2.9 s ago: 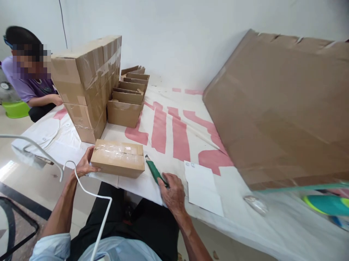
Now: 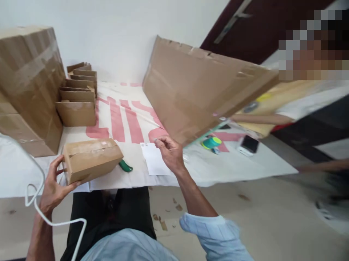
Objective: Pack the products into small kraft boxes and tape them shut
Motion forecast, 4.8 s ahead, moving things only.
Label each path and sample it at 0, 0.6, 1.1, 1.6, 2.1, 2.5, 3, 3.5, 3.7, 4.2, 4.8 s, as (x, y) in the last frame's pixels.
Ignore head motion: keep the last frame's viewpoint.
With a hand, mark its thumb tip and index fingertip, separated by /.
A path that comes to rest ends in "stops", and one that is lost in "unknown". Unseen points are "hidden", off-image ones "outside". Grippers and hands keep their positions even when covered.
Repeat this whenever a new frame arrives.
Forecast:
small taped kraft box: (93, 159) (83, 162) stops
small white sticker: (156, 141) (151, 144) stops
left hand: (80, 179)/(65, 156) (73, 179)/(57, 157) (70, 178)/(55, 156) (73, 178)/(56, 156) (73, 178)/(57, 158) (74, 180)/(56, 157) (75, 180)/(58, 157) (74, 180)/(59, 157) (74, 180)/(59, 158) (73, 179)/(57, 157) (72, 179)/(57, 158)
right hand: (155, 142)/(155, 145) (152, 145)/(150, 147) (151, 143)/(149, 146) (151, 146)/(148, 148) (151, 144)/(150, 147) (152, 147)/(149, 146) (151, 148)/(148, 148) (151, 147)/(147, 148) (151, 144)/(149, 147) stops

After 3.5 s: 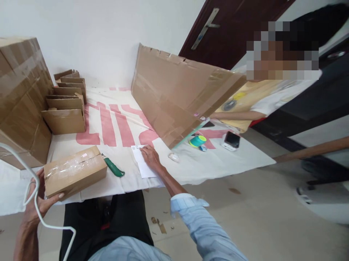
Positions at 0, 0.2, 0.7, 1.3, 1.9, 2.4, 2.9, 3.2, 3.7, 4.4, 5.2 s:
small taped kraft box: (75, 173) (75, 173) (75, 172) (74, 172) (75, 172) (75, 173) (75, 172) (75, 172) (75, 172) (75, 172) (87, 181)
right hand: (142, 151)/(139, 152) (142, 147)/(140, 150) (141, 148)/(141, 150) (141, 149)/(141, 149) (142, 152)/(141, 149) (141, 147)/(140, 148) (141, 147)/(141, 149) (141, 147)/(141, 148) (141, 147)/(140, 149) (144, 151)/(139, 150) (116, 173)/(113, 164)

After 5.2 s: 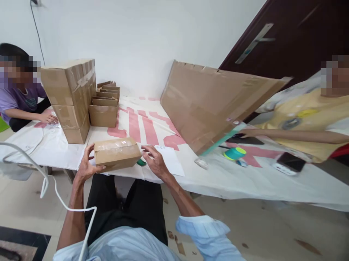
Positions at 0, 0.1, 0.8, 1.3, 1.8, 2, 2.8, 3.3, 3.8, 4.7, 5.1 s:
small taped kraft box: (117, 154) (116, 156) (116, 160) (116, 161) (115, 162) (115, 162) (116, 159) (111, 157) (112, 151) stops
green utility knife: (141, 162) (141, 162) (137, 158) (132, 152) (125, 153) (125, 151) (132, 147) (153, 142) hidden hidden hidden
left hand: (105, 167)/(94, 145) (104, 169)/(93, 147) (106, 176)/(95, 153) (107, 178)/(98, 157) (107, 178)/(99, 155) (107, 178)/(99, 155) (105, 174)/(96, 153) (100, 171)/(92, 147) (100, 163)/(93, 139) stops
right hand: (141, 152)/(139, 148) (137, 155)/(134, 148) (142, 158)/(141, 156) (130, 154)/(129, 155) (121, 155)/(121, 156) (120, 153)/(120, 155) (132, 147)/(135, 148) (156, 147)/(153, 145) (126, 147)/(123, 140) (128, 161)/(125, 164) (122, 150)/(121, 151)

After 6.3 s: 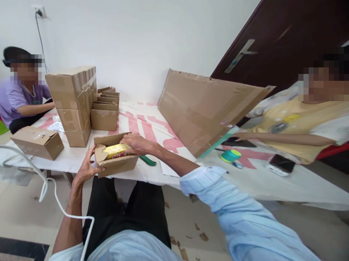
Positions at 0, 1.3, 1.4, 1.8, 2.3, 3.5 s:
small taped kraft box: (116, 156) (117, 137) stops
yellow snack box: (118, 151) (126, 160) (124, 164) (125, 158) (130, 140) (152, 152)
left hand: (105, 168)/(95, 144) (117, 162)/(112, 157) (118, 165)/(112, 162) (115, 159)/(112, 157) (110, 145)/(112, 138) (104, 152)/(91, 140)
right hand: (126, 150)/(122, 146) (138, 158)/(134, 151) (136, 161)/(131, 156) (141, 157)/(136, 147) (153, 142)/(152, 124) (160, 160)/(161, 156)

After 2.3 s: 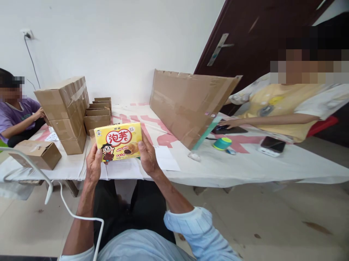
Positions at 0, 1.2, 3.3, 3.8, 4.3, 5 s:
small taped kraft box: (109, 141) (109, 141) hidden hidden hidden (110, 159)
yellow snack box: (119, 142) (145, 150) (106, 128) stops
left hand: (101, 148)/(104, 142) (100, 156)/(87, 146) unknown
right hand: (139, 141)/(138, 125) (153, 157)/(155, 153) unknown

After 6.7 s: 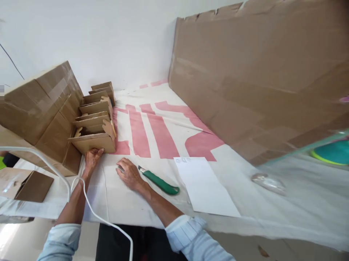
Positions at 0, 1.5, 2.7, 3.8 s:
small taped kraft box: (94, 138) (97, 121) stops
green utility knife: (159, 181) (159, 181) (159, 181) (151, 183)
open kraft box: (94, 116) (96, 106) stops
left hand: (102, 149)/(101, 155) (104, 130)/(104, 136) (108, 151)/(109, 150) (106, 208)/(107, 198)
right hand: (118, 169)/(116, 168) (119, 170)/(117, 170) (119, 169)/(117, 171) (158, 184)/(155, 177)

